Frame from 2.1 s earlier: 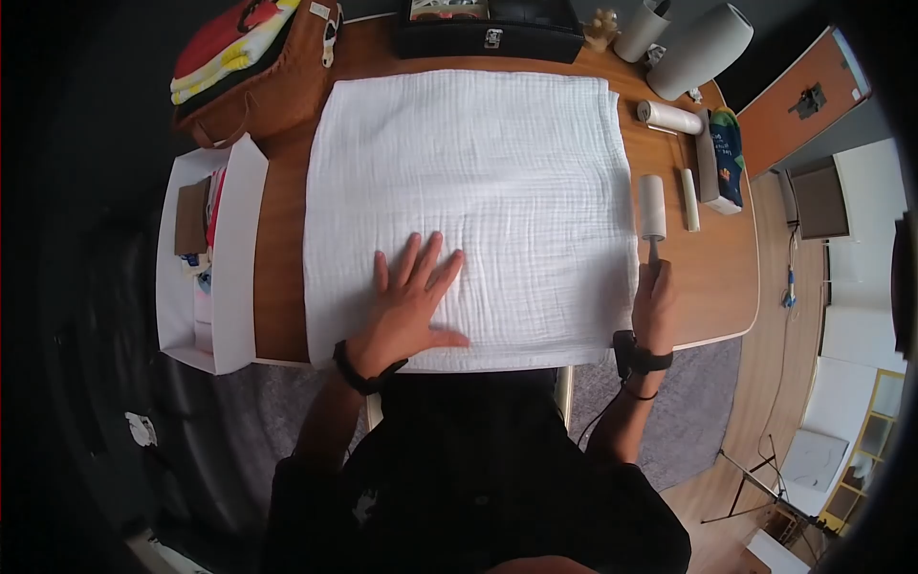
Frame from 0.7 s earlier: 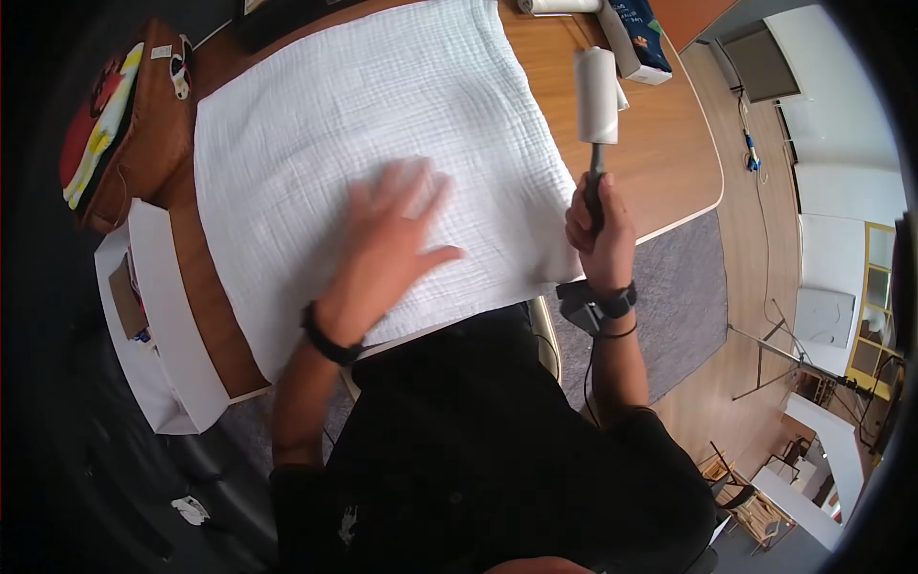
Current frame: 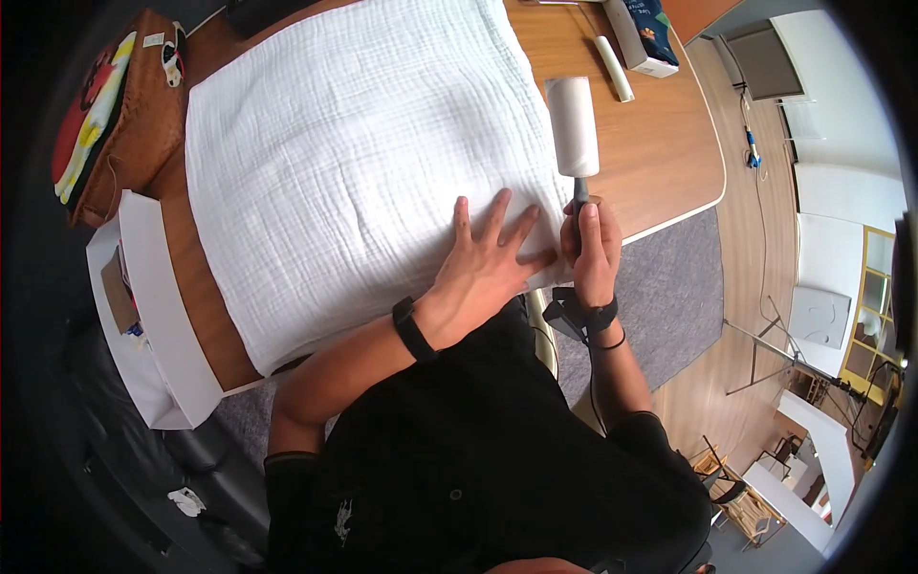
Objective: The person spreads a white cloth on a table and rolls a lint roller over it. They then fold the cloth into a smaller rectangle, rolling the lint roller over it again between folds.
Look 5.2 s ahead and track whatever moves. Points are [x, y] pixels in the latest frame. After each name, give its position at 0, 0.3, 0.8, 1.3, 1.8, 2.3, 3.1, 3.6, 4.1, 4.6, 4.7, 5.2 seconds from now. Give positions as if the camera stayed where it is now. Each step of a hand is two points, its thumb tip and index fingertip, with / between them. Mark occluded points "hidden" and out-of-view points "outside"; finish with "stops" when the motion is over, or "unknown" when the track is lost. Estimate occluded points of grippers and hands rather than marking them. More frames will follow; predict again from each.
lint roller with gray handle: [575, 151] [575, 173] [571, 224] [525, 180] [569, 95] [536, 107] [516, 107] [522, 104] [538, 93] [524, 89] [531, 87] [512, 57]
left hand: [520, 280]/[547, 254] [522, 280]/[549, 250] [525, 283]/[547, 245] [454, 253]/[456, 198] [512, 325]/[540, 306] [513, 319]/[534, 307] [529, 311]/[538, 291] [529, 313]/[532, 299] [526, 312]/[528, 298] [515, 319]/[530, 295] [515, 329]/[533, 292] [536, 343]/[545, 291]
right hand: [592, 202]/[568, 213] [588, 228]/[565, 236] [581, 275]/[560, 281] [549, 230]/[539, 245] [587, 172]/[536, 181] [565, 182]/[516, 197] [556, 179]/[503, 197] [558, 176]/[505, 193] [572, 166]/[518, 179] [556, 159]/[508, 175] [562, 156]/[512, 170] [533, 122]/[492, 138]

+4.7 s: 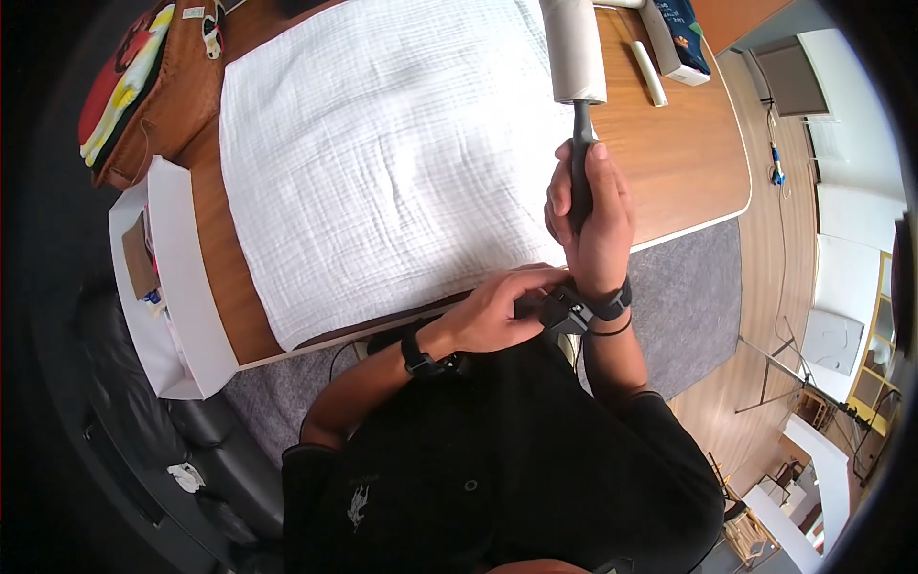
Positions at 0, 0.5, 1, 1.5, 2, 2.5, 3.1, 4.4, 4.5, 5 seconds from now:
lint roller with gray handle: [578, 77] [563, 48] [488, 51] [480, 55] [516, 210] [597, 169] [558, 38] [640, 36] [636, 33] [606, 36]
left hand: [546, 316]/[566, 280] [567, 329]/[577, 280] [578, 317]/[581, 278] [556, 294]/[536, 226] [467, 257]/[465, 211] unknown
right hand: [605, 144]/[557, 155] [580, 109]/[540, 122] [512, 111]/[480, 136] [504, 115]/[480, 138] [552, 271]/[560, 255] [608, 229]/[614, 235] [564, 66]/[545, 71] [619, 64]/[584, 63] [612, 64]/[581, 66] [587, 83]/[565, 97]

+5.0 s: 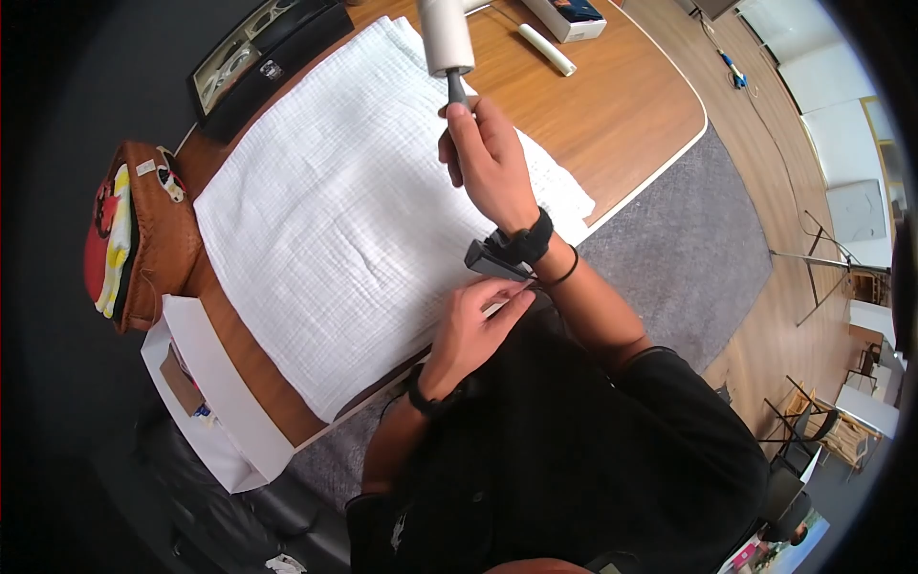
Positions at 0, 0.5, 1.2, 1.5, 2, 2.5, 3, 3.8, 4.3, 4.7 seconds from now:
lint roller with gray handle: [449, 53] [458, 247] [461, 274] [463, 272] [470, 251] [427, 159] [377, 194] [377, 201] [389, 188] [414, 190]
left hand: [529, 296]/[522, 284] [427, 296]/[409, 268] [432, 298]/[411, 268] [433, 299]/[414, 271] [431, 297]/[411, 270] [527, 289]/[536, 250] [558, 303]/[583, 265] [556, 317]/[574, 269] [558, 318]/[584, 277] [565, 344]/[577, 308]
right hand: [452, 105]/[446, 125] [501, 288]/[513, 272] [508, 309]/[523, 296] [515, 300]/[524, 295] [522, 286]/[531, 281] [479, 201]/[484, 189] [433, 227]/[438, 217] [438, 231]/[441, 223] [441, 224]/[449, 212] [465, 230]/[472, 223]

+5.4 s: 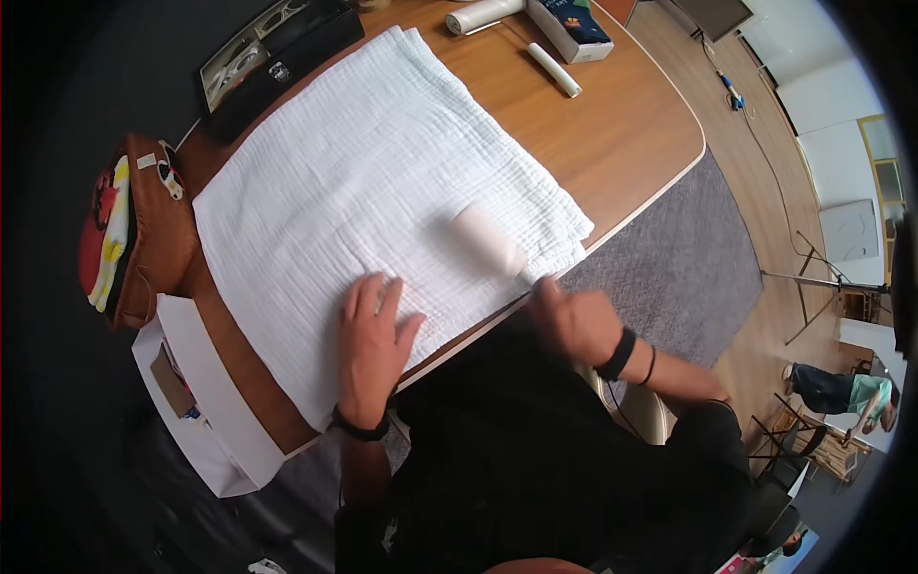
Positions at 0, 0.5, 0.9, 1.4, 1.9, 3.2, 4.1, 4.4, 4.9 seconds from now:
lint roller with gray handle: [499, 251] [569, 213] [485, 272] [505, 225] [448, 247] [325, 244] [448, 116] [424, 157] [429, 154]
right hand: [535, 309]/[547, 296] [583, 269]/[597, 264] [522, 322]/[536, 305] [534, 279]/[547, 268] [489, 289]/[502, 282] [369, 268]/[378, 247] [472, 161]/[490, 155] [463, 199]/[482, 187] [466, 200]/[482, 189]

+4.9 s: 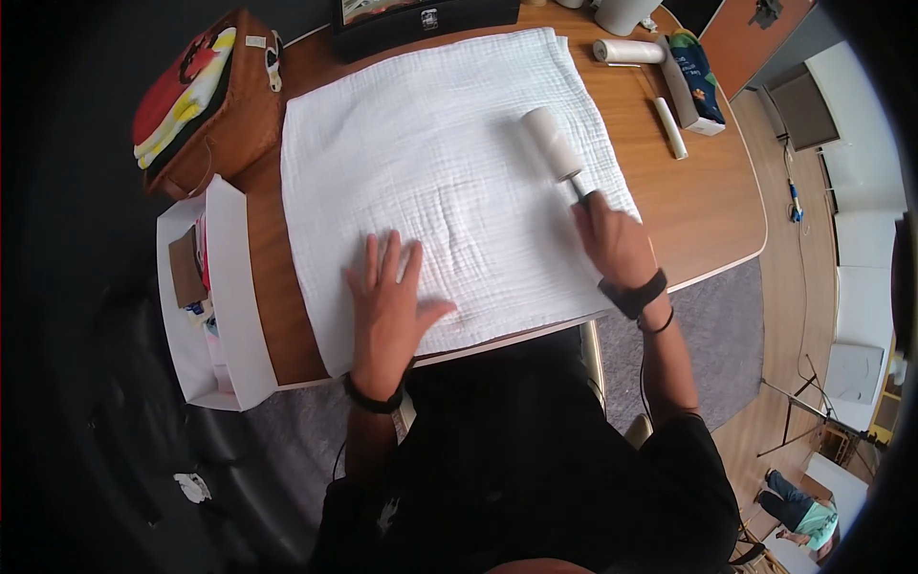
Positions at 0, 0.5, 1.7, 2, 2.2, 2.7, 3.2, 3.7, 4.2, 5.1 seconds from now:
lint roller with gray handle: [559, 156] [498, 254] [530, 277] [544, 264] [601, 248] [619, 250] [551, 277] [609, 267] [530, 301] [583, 276]
left hand: [445, 304]/[416, 246] [389, 313]/[354, 249] [420, 302]/[388, 234] [475, 305]/[457, 243] stops
right hand: [577, 211]/[593, 208] [537, 301]/[549, 287] [552, 332]/[567, 310] [560, 325]/[572, 300] [600, 299]/[616, 308] [617, 298]/[631, 306] [567, 330]/[584, 306] [611, 323]/[624, 313] [551, 351]/[563, 331] [592, 332]/[604, 320]

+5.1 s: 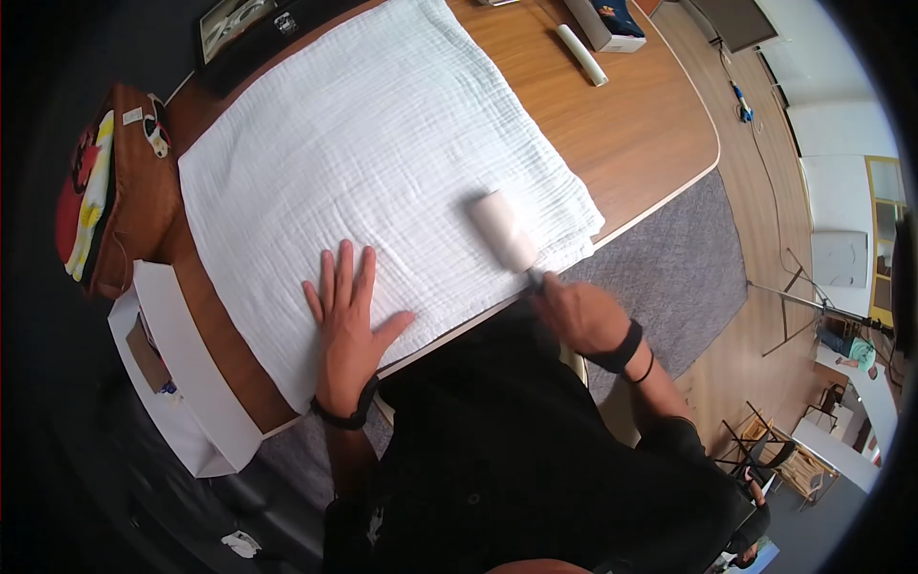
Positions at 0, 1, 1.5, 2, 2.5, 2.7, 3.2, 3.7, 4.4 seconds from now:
lint roller with gray handle: [512, 245] [346, 247] [446, 114] [318, 217] [328, 91] [274, 245] [260, 108] [202, 163] [203, 136]
left hand: [405, 316]/[367, 250] [365, 288]/[319, 249] [389, 308]/[343, 260] [388, 310]/[342, 263] [404, 308]/[342, 263] [403, 307]/[341, 262] [401, 309]/[339, 267] [400, 310]/[336, 268] [299, 362]/[255, 354]
right hand: [538, 305]/[548, 287] [400, 296]/[403, 277] [489, 150]/[495, 147] [382, 210]/[382, 201] [373, 108]/[381, 104] [318, 235]/[325, 219] [287, 111]/[305, 102] [224, 169]/[240, 152] [223, 142]/[251, 136]

